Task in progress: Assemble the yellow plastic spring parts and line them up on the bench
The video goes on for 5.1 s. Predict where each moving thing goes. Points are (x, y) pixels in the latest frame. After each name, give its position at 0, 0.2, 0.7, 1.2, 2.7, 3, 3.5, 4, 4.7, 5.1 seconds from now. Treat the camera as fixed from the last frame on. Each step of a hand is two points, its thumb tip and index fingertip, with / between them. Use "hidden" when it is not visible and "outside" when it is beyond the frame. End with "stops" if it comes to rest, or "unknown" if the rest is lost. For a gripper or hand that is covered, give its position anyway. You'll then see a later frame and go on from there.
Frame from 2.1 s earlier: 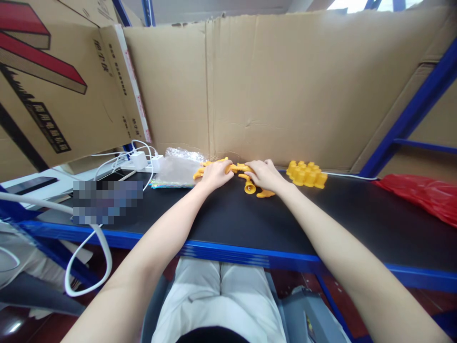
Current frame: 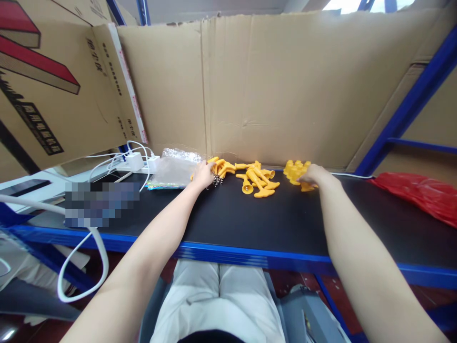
yellow plastic cone base: (247, 188) (247, 188) (247, 188) hidden (244, 158) (245, 166) (244, 168) (243, 172) (241, 172) (240, 170)
yellow plastic T-handle: (242, 176) (242, 176) (242, 176) hidden (227, 155) (225, 162) (228, 165) (230, 172) (226, 166) (225, 165)
left hand: (211, 172)/(216, 164) (211, 169)/(217, 165) (222, 173)/(222, 168) (227, 179)/(227, 167) (231, 168)/(233, 153) (227, 170)/(230, 162) (230, 173)/(233, 166) (228, 174)/(231, 170) (225, 171)/(229, 167) (224, 171)/(228, 166)
right hand: (298, 182)/(305, 176) (302, 182)/(305, 178) (296, 168)/(303, 166) (234, 182)/(240, 185) (251, 164)/(242, 155) (248, 169)/(245, 161) (245, 173)/(246, 169) (244, 176)/(244, 173) (242, 175)/(240, 169) (241, 173)/(237, 167)

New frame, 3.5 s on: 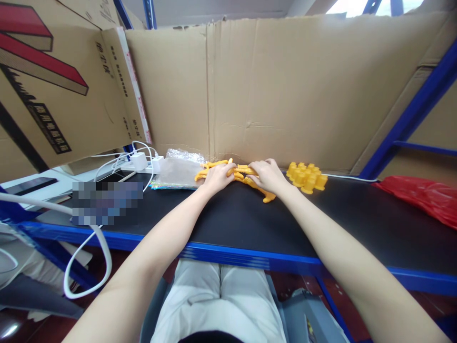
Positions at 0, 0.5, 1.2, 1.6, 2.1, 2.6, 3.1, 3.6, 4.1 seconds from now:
left hand: (233, 174)/(236, 168) (231, 176)/(233, 171) (228, 172)/(232, 168) (227, 172)/(231, 168) (227, 174)/(231, 171) (228, 175)/(231, 172) (227, 175)/(230, 174) (226, 174)/(229, 174) (223, 169)/(229, 164)
right hand: (248, 175)/(249, 170) (247, 177)/(247, 174) (245, 177)/(243, 171) (244, 175)/(240, 169) (243, 177)/(240, 170) (244, 180)/(243, 173) (242, 179)/(241, 174) stops

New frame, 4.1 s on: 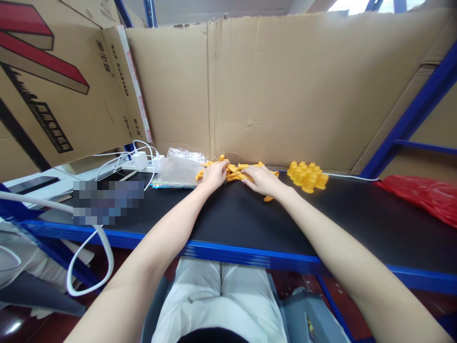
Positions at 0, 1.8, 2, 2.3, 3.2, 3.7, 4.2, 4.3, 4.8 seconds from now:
yellow plastic cone base: (244, 176) (320, 182) hidden hidden hidden (320, 188) stops
yellow plastic cone base: hidden (252, 181) (252, 181) (252, 181) (252, 181) (250, 180) (259, 157) (259, 158) (252, 161)
yellow plastic T-handle: (268, 198) (268, 198) (268, 198) (268, 198) (268, 198) (268, 195) (250, 178) (248, 178) (232, 170)
left hand: (224, 168)/(229, 163) (229, 172)/(224, 169) (229, 173)/(224, 170) (229, 175)/(225, 168) (230, 176)/(226, 171) (231, 176)/(231, 169) (247, 174)/(246, 162) (250, 177)/(248, 164) (235, 171)/(234, 166)
right hand: (243, 180)/(241, 174) (315, 175)/(316, 173) unknown

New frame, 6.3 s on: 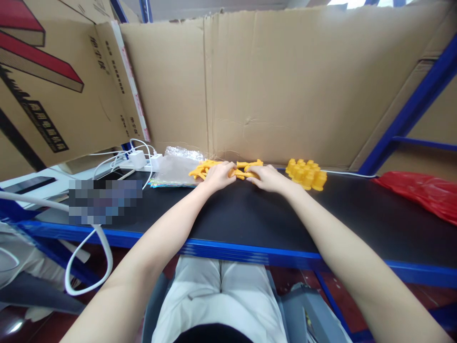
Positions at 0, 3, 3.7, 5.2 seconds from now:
yellow plastic cone base: (249, 174) (320, 189) stops
yellow plastic cone base: hidden (251, 171) (251, 171) (244, 160)
left hand: (233, 176)/(236, 170) (225, 174)/(225, 169) (228, 174)/(229, 170) (237, 169)/(238, 167)
right hand: (249, 178)/(247, 176) (317, 179)/(316, 179) (256, 180)/(253, 180) (251, 156)/(248, 162)

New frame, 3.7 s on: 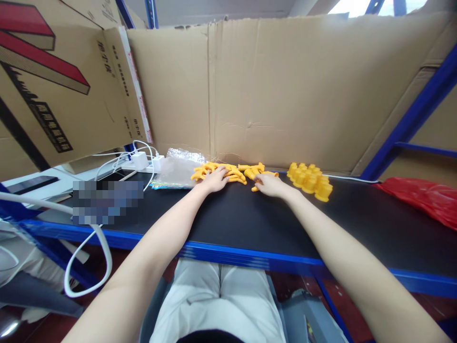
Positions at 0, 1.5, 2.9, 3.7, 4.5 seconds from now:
yellow plastic cone base: (251, 174) (246, 163) (252, 174) (253, 169) (295, 167)
yellow plastic T-handle: hidden (234, 169) (234, 173) (236, 170) (217, 167)
left hand: (229, 177)/(230, 173) (239, 172)/(239, 170) (234, 176)/(236, 170) (238, 174)/(239, 170) (218, 170)/(220, 169)
right hand: (257, 184)/(254, 183) (252, 160)/(249, 165) (252, 179)/(251, 174) (256, 172)/(255, 168) (291, 168)/(295, 166)

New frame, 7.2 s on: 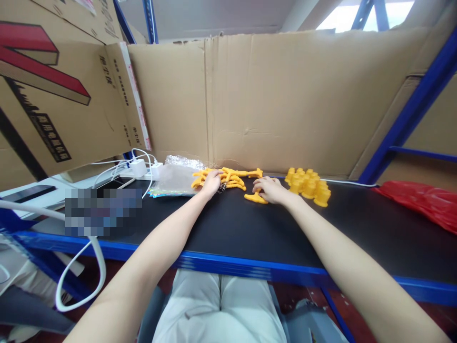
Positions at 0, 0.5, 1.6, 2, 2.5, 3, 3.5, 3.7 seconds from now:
yellow plastic cone with T-handle: (258, 195) (245, 177) (244, 179) (244, 183) (245, 181) (246, 178) (245, 183) (246, 183)
left hand: (218, 177)/(225, 173) (247, 183)/(245, 167) (240, 184)/(240, 178) (237, 186)/(237, 177) (238, 185)/(240, 176) (240, 184)/(240, 184) stops
right hand: (261, 194)/(254, 194) (253, 179)/(246, 178) (252, 180)/(251, 179) (249, 185)/(248, 184) (251, 186)/(248, 182) (255, 177)/(253, 177) (251, 186)/(251, 185) (253, 187)/(254, 182)

